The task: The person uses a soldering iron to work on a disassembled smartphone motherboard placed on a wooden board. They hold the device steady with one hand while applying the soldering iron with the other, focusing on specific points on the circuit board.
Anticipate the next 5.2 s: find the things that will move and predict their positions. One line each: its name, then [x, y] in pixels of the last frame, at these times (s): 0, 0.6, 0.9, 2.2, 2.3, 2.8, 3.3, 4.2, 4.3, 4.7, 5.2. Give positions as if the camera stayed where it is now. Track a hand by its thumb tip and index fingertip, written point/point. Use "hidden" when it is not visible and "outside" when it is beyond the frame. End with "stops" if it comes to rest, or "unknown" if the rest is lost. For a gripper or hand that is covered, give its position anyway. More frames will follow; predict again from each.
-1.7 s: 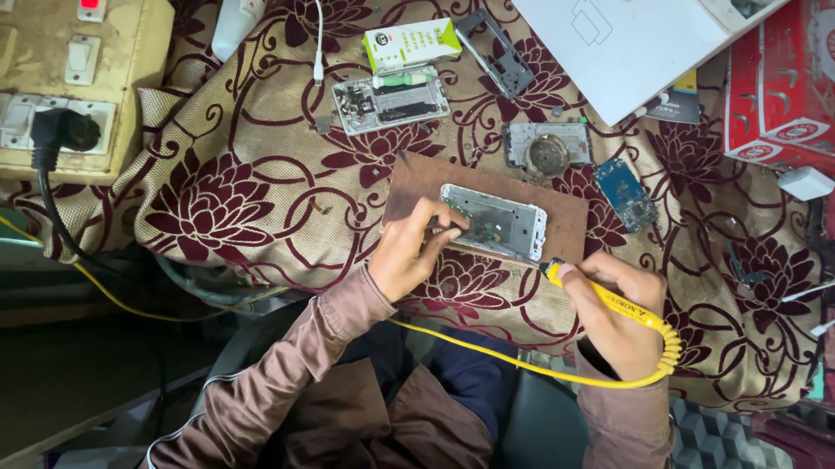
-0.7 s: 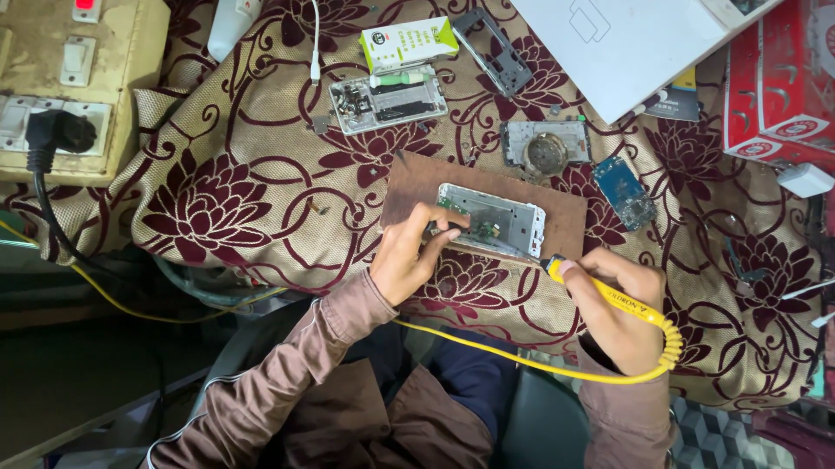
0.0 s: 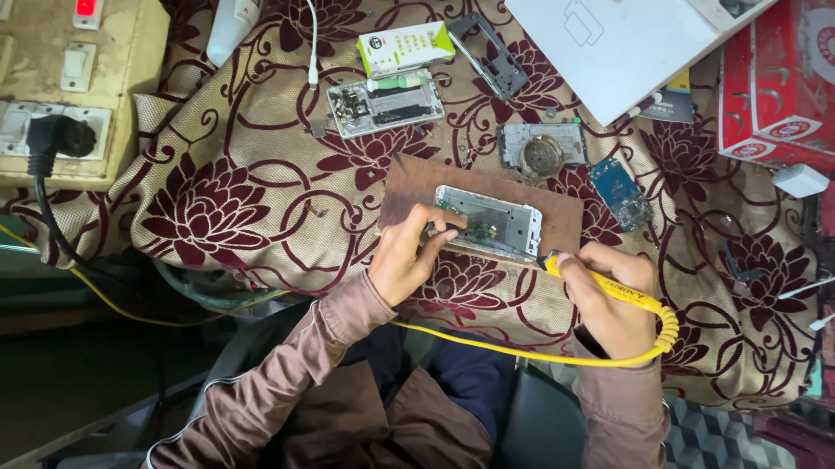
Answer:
left hand: [449, 230]/[438, 224] [446, 229]/[437, 221] [446, 229]/[436, 221] [448, 231]/[436, 221] [447, 232]/[435, 222] [447, 233]/[437, 223] [449, 235]/[437, 228] [442, 227]/[448, 205] [441, 226]/[449, 202] [440, 227]/[449, 205] [441, 227]/[446, 209]
right hand: [563, 258]/[571, 285] [558, 263]/[573, 285] [560, 259]/[577, 284] [563, 261]/[578, 285] [564, 263]/[577, 285] [562, 260]/[575, 284] [560, 260]/[566, 276] [562, 260]/[560, 279] [556, 266]/[561, 282] [553, 275]/[557, 273] [561, 273]/[561, 275]

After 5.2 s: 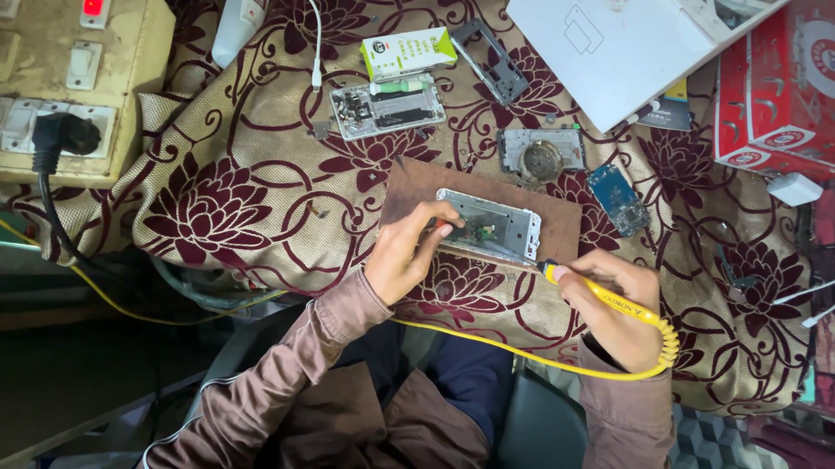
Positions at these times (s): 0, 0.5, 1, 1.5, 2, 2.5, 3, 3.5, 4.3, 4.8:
right hand: [561, 277]/[561, 279] [566, 266]/[567, 292] [555, 272]/[564, 289] [552, 277]/[557, 289] [558, 268]/[572, 293] [553, 275]/[562, 288] [550, 279]/[557, 290] [548, 284]/[554, 286] [560, 268]/[570, 297] [575, 267]/[575, 283]

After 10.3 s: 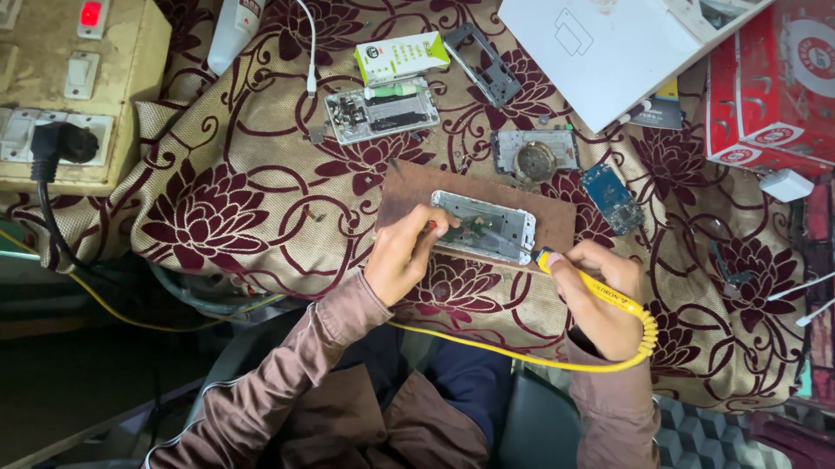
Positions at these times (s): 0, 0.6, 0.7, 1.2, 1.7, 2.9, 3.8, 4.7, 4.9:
right hand: [553, 263]/[557, 282] [550, 263]/[555, 278] [549, 267]/[559, 284] [551, 267]/[559, 280] [549, 268]/[557, 279] [549, 265]/[550, 272] [556, 269]/[560, 279] [552, 286]/[556, 271] [555, 270]/[562, 285]

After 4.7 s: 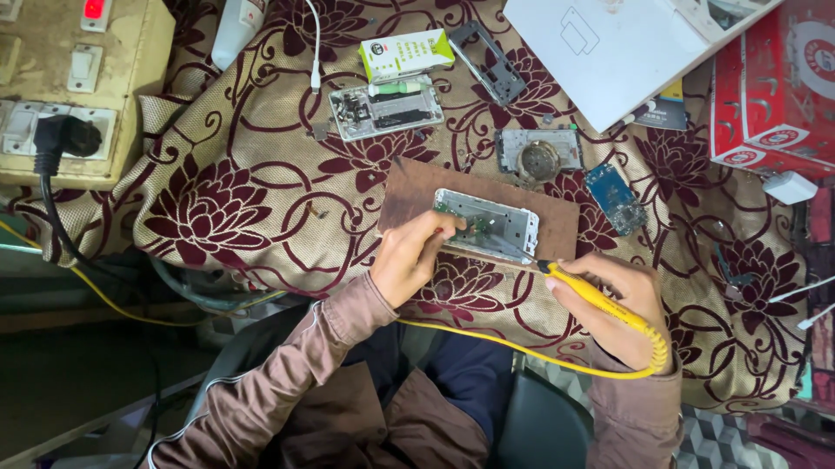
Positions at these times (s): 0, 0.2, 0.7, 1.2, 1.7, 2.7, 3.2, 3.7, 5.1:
yellow soldering iron: [595, 296] [598, 288] [607, 282] [607, 282] [606, 282] [594, 287] [589, 297] [601, 285] [592, 292]
right hand: [556, 287]/[560, 272] [559, 271]/[566, 286] [573, 258]/[574, 283] [574, 257]/[572, 283] [573, 257]/[571, 281] [557, 266]/[565, 289] [549, 287]/[550, 281] [564, 262]/[569, 291] [554, 273]/[558, 281]

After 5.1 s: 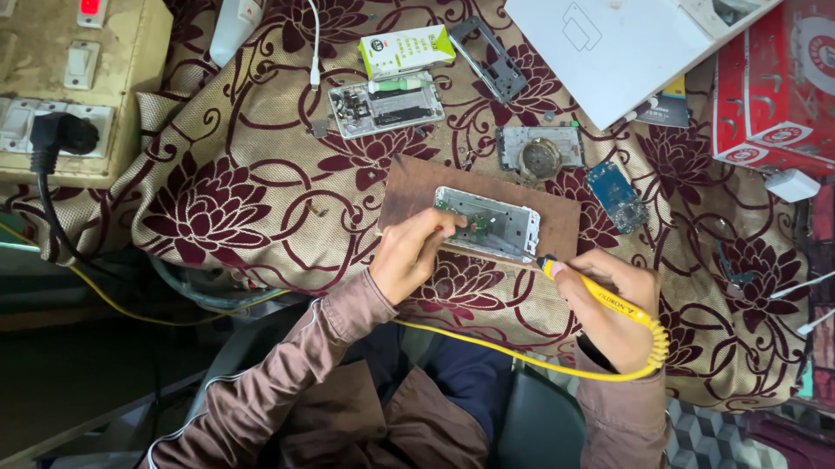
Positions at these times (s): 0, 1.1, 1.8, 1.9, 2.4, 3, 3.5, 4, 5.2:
yellow soldering iron: [595, 290] [584, 300] [597, 287] [594, 288] [592, 291] [594, 287] [588, 284] [611, 284] [598, 286]
right hand: [557, 271]/[561, 279] [542, 283]/[549, 277] [559, 261]/[565, 286] [553, 264]/[560, 283] [551, 269]/[557, 282] [554, 267]/[560, 283] [556, 287]/[556, 259] [585, 267]/[578, 274] [568, 272]/[567, 283]

